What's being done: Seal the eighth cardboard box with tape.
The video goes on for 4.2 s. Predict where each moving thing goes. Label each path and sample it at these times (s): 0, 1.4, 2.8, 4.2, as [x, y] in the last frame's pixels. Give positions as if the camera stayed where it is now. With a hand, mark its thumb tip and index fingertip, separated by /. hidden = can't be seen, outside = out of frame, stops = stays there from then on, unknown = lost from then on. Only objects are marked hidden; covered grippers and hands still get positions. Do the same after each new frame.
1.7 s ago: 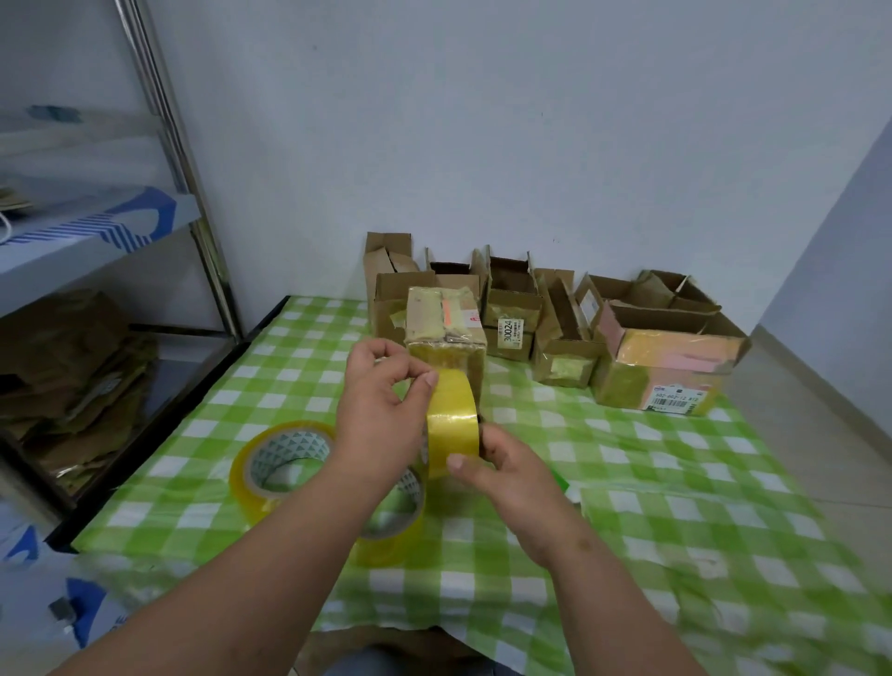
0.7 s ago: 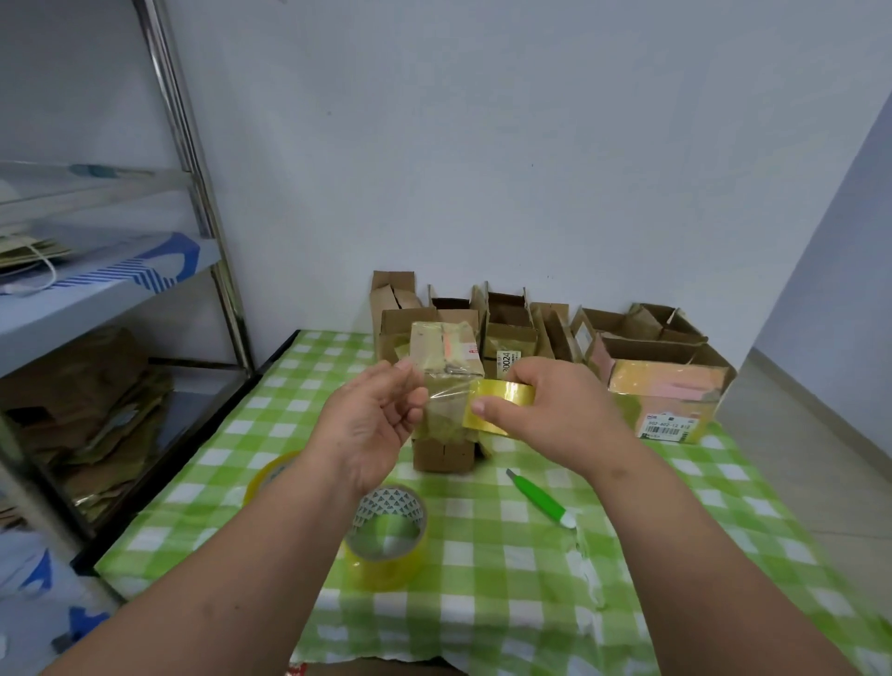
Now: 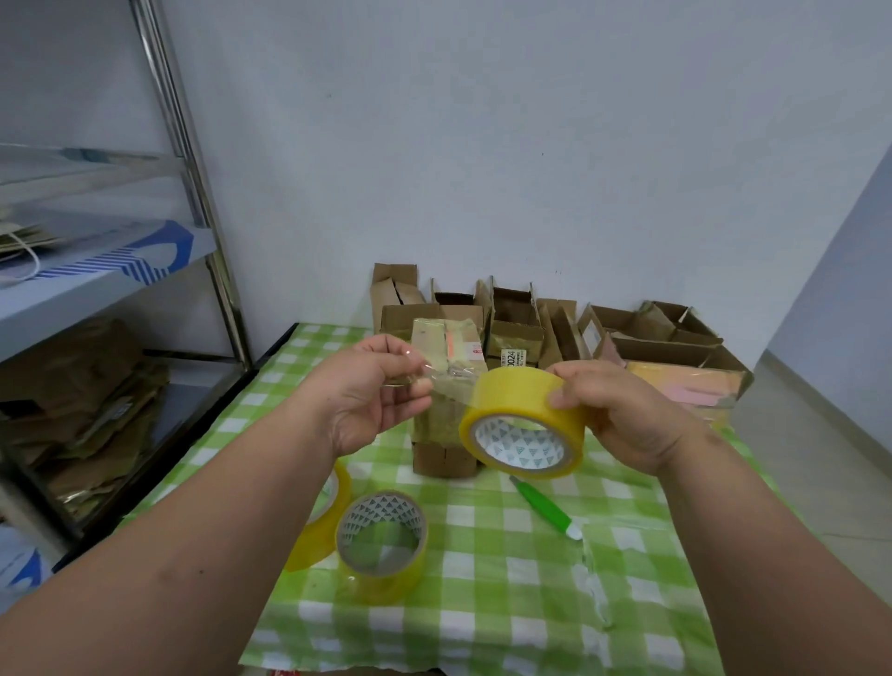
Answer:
yellow tape roll: [523, 422] [518, 407] [491, 445] [461, 501]
small taped cardboard box: [447, 393] [447, 393] [441, 380] [484, 381]
left hand: [421, 365]/[417, 359] [395, 380]/[390, 383] [386, 370]/[397, 363] [457, 382]/[406, 328]
right hand: [544, 412]/[547, 419] [487, 367]/[505, 368] [481, 410]/[478, 395] [466, 449]/[475, 416]

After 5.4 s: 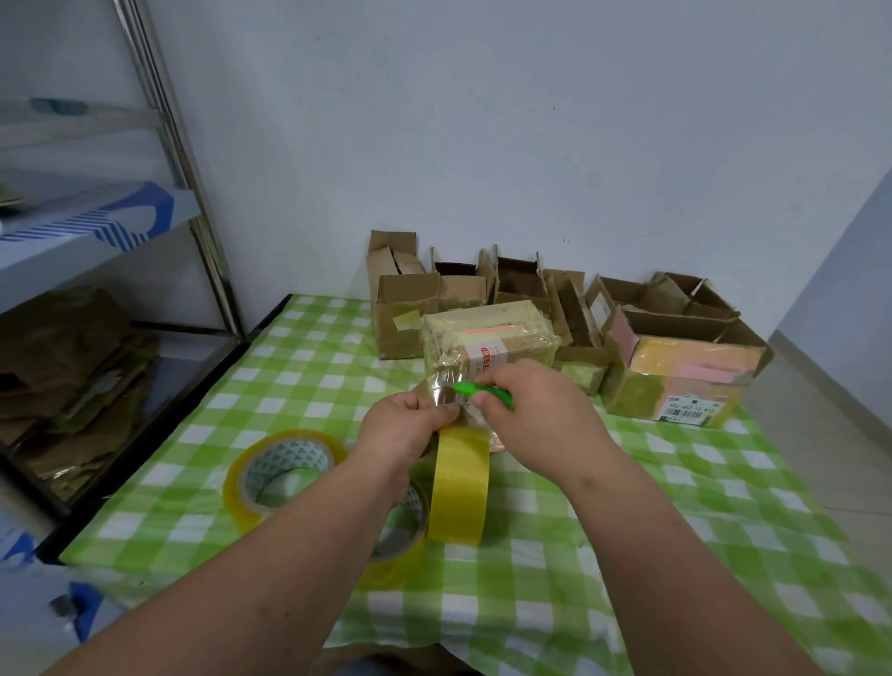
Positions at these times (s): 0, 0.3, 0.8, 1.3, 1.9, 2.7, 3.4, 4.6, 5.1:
yellow tape roll: [460, 485] [461, 486] [462, 486] [459, 487] [461, 485] [463, 488] [468, 464] [516, 426] [487, 421]
small taped cardboard box: [488, 355] [488, 355] [488, 355] [488, 355] [488, 355] [488, 355] [488, 355] [489, 349] [463, 342]
green utility knife: [485, 393] [471, 386] [454, 387] [481, 391] [473, 388] [530, 450] [553, 476] stops
left hand: [459, 410]/[441, 418] [461, 408]/[446, 417] [456, 405]/[447, 413] [459, 419]/[448, 415] [450, 418]/[438, 415] [473, 420]/[458, 420] [435, 340]/[419, 314] [431, 374]/[434, 334] [423, 320]/[390, 302]
right hand: [474, 387]/[471, 375] [462, 378]/[465, 389] [448, 379]/[452, 384] [480, 383]/[480, 398] [489, 380]/[490, 400] [532, 461]/[521, 439] [474, 397]/[479, 413] [515, 363]/[518, 383] [498, 358]/[500, 377]

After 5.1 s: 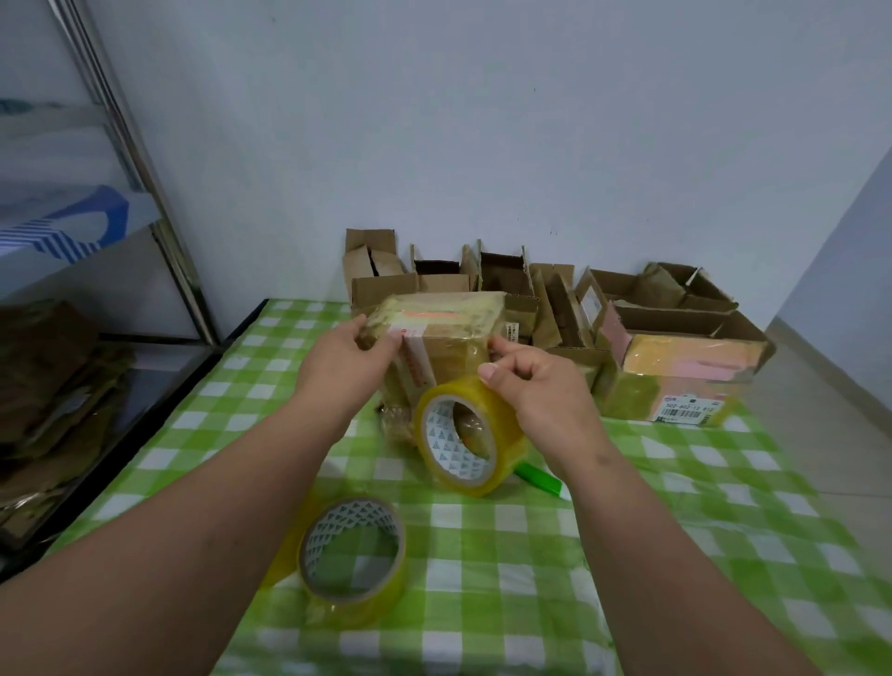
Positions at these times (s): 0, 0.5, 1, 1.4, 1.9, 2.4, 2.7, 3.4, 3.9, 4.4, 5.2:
yellow tape roll: [468, 436] [501, 464] [495, 497] [508, 496] [502, 514] [478, 453] [523, 440] [574, 436] [543, 455] [523, 447] [510, 452]
small taped cardboard box: [435, 355] [421, 387] [425, 398] [423, 432] [423, 432] [423, 432] [423, 432] [423, 432] [423, 432] [418, 417] [418, 415]
left hand: [398, 326]/[363, 307] [401, 342]/[369, 307] [418, 334]/[393, 308] [506, 349]/[477, 375] [450, 410]/[428, 416] [381, 374]/[358, 379] [369, 342]/[359, 354] [354, 376]/[351, 380] [372, 396]/[371, 413] [359, 399]/[387, 374] [408, 403]/[416, 358]
right hand: [479, 367]/[482, 388] [491, 386]/[506, 408] [483, 406]/[493, 427] [489, 402]/[508, 424] [478, 422]/[508, 354] [496, 498]/[497, 424] [534, 434]/[531, 379] [531, 395]/[526, 370] [499, 382]/[496, 402] [484, 390]/[480, 393] [439, 396]/[477, 400]

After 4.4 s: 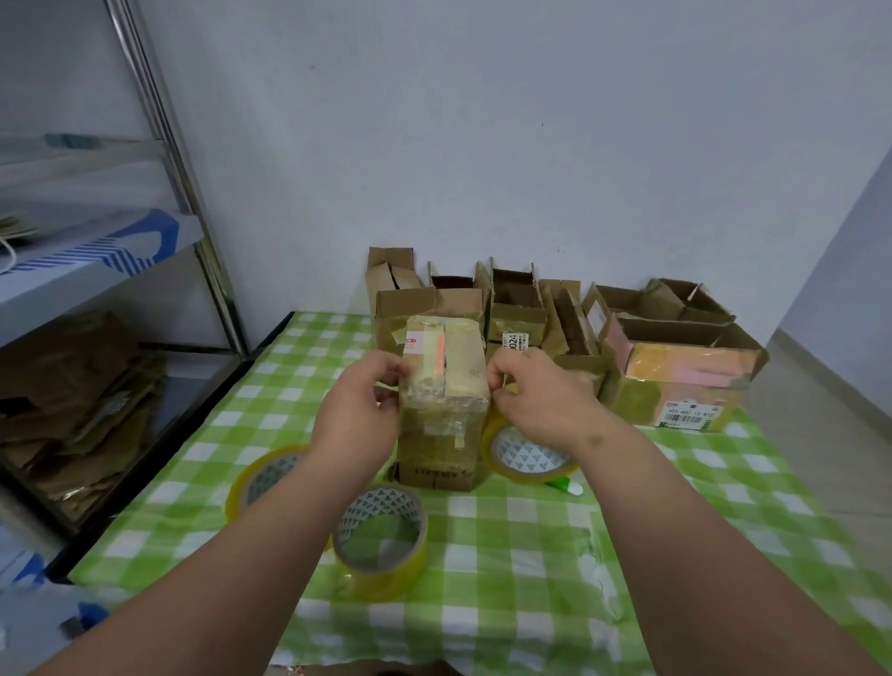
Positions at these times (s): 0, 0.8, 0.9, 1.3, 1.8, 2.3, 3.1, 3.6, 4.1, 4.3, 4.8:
yellow tape roll: [532, 439] [522, 443] [524, 443] [526, 435] [513, 448] [484, 470] [485, 498] [476, 493] [473, 484] stops
small taped cardboard box: [443, 400] [441, 403] [443, 402] [440, 400] [442, 402] [443, 394] [467, 394] [475, 397] [482, 390] stops
green utility knife: [560, 482] [560, 482] [560, 482] [560, 482] [560, 482] [560, 482] [560, 482] [543, 471] [534, 464] [543, 435] [472, 414]
left hand: [386, 395]/[412, 372] [429, 399]/[436, 359] [436, 393]/[437, 352] [411, 392]/[427, 357] [416, 403]/[424, 376] [437, 392]/[422, 358] [438, 384]/[422, 342] [444, 373]/[405, 368] [447, 418]/[428, 421] [443, 423]/[432, 428] [447, 427]/[440, 428]
right hand: [498, 388]/[494, 390] [457, 392]/[491, 397] [461, 389]/[493, 395] [476, 388]/[489, 397] [465, 420]/[489, 416] [459, 438]/[476, 401] [483, 462]/[486, 437] [496, 470]/[486, 446] [556, 469]/[550, 460] [558, 437]/[554, 442] [487, 406]/[471, 393]

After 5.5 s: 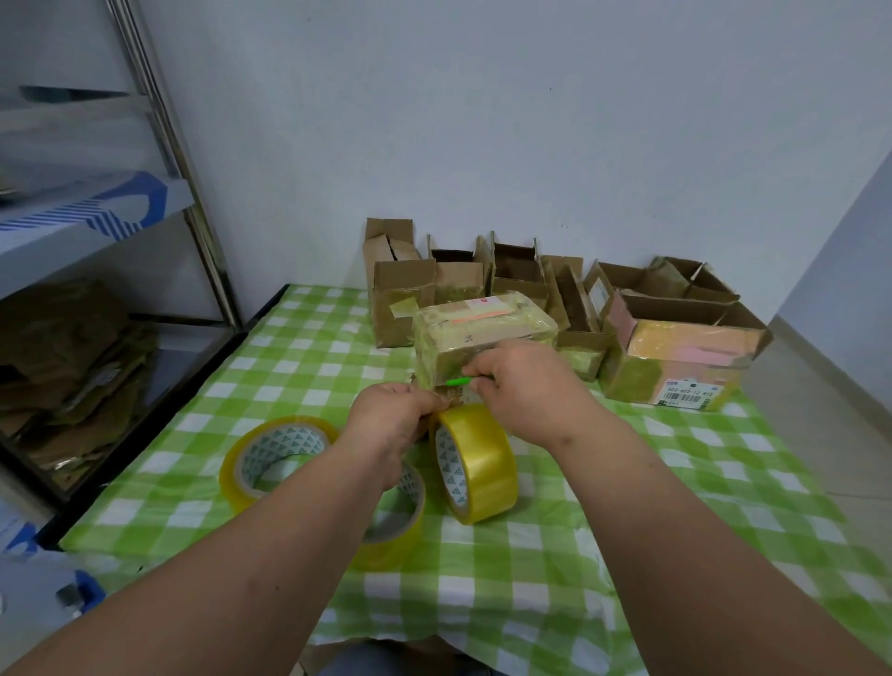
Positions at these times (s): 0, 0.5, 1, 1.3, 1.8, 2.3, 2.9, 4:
yellow tape roll: [472, 463] [470, 457] [476, 466] [477, 472] [477, 484] [477, 455] [490, 499] [490, 499]
small taped cardboard box: [482, 346] [482, 346] [482, 346] [482, 346] [482, 346] [482, 346] [475, 342] [455, 306]
green utility knife: [461, 381] [503, 385] hidden hidden hidden hidden [536, 448] [536, 448]
left hand: [448, 405]/[443, 405] [442, 404]/[436, 402] [459, 404]/[459, 405] [473, 410]/[473, 414] [472, 424]/[474, 429] [453, 401]/[451, 418] [427, 341]/[436, 304] [402, 348]/[399, 328]
right hand: [471, 374]/[461, 367] [514, 385]/[500, 377] [525, 417]/[524, 423] [479, 402]/[487, 425] [478, 421]/[477, 440] [471, 439]/[478, 381] [516, 352]/[548, 312] [475, 378]/[466, 357]

